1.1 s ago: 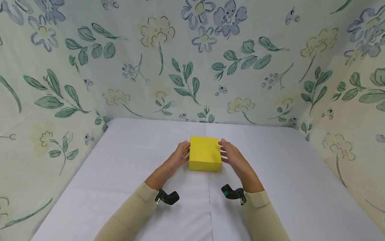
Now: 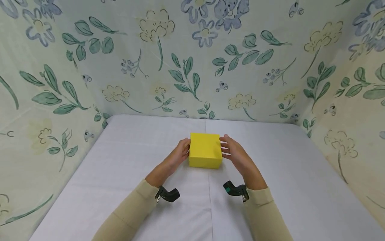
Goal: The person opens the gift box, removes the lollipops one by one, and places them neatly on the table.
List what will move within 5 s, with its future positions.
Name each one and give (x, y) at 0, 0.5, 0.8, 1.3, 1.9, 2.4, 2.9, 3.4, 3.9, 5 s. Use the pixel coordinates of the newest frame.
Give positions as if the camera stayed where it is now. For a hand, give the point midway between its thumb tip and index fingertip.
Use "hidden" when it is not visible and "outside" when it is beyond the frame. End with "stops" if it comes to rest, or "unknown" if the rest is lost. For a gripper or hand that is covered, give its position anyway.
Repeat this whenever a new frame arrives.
yellow box lid: (205, 147) (206, 145) (206, 143) (205, 141) (192, 137) (181, 139) (173, 140) (168, 138) (163, 140) (154, 143)
left hand: (192, 138) (193, 136) (192, 135) (191, 133) (178, 128) (165, 127) (160, 125) (153, 126) (147, 128) (137, 141)
right hand: (224, 136) (225, 136) (226, 134) (228, 133) (216, 128) (204, 126) (195, 124) (188, 124) (182, 128) (172, 140)

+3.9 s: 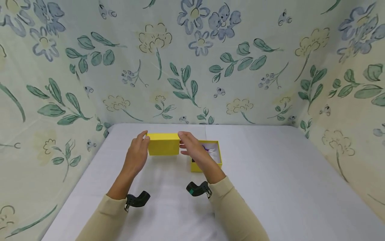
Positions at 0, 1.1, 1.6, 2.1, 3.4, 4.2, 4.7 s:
yellow box lid: (164, 144) (155, 147) stops
left hand: (148, 134) (138, 147) (137, 151) (136, 152) (141, 145) (160, 137) (180, 136)
right hand: (181, 133) (172, 145) (171, 150) (170, 153) (171, 149) (188, 136) (198, 133)

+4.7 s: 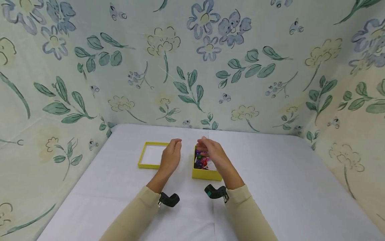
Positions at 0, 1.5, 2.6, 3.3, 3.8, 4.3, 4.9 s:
left hand: (183, 141) (196, 150) stops
right hand: (203, 139) (209, 147) (207, 154) (206, 154) (206, 153) (207, 151) (208, 149)

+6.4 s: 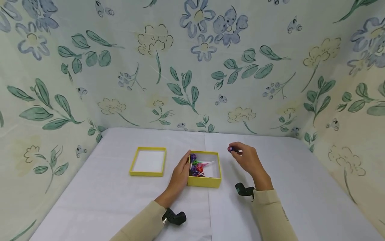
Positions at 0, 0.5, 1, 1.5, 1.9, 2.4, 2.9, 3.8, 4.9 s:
purple wrapped lollipop: (232, 149) (236, 153) (237, 157) (237, 159) (236, 159) (237, 159) (237, 158) hidden (236, 160)
right hand: (233, 149) (238, 154) (240, 157) (239, 159) (239, 160) (240, 160) (240, 159) (232, 153) (212, 151)

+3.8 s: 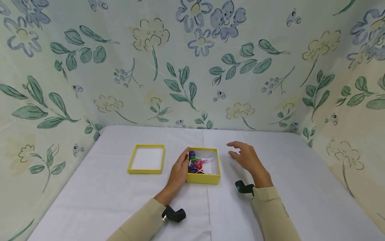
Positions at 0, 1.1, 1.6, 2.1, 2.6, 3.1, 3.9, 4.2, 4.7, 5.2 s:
purple wrapped lollipop: (192, 167) (192, 167) (192, 167) (192, 167) (192, 167) (193, 166) (193, 166) (192, 165) (194, 160) (196, 153)
right hand: (231, 149) (211, 148) (201, 154) (197, 160) (194, 164) (194, 167) (194, 168) (195, 167) (196, 162) (198, 154)

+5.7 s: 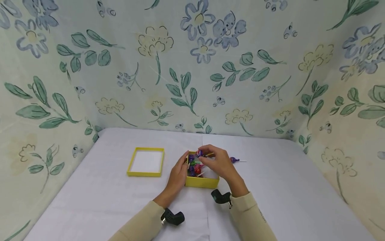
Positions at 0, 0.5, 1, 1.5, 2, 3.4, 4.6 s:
purple wrapped lollipop: (200, 153) (213, 155) (226, 154) (234, 154) (237, 158) (236, 162) (235, 164)
right hand: (202, 154) (215, 157) (228, 154) (236, 156) (240, 159) (240, 163) (239, 164)

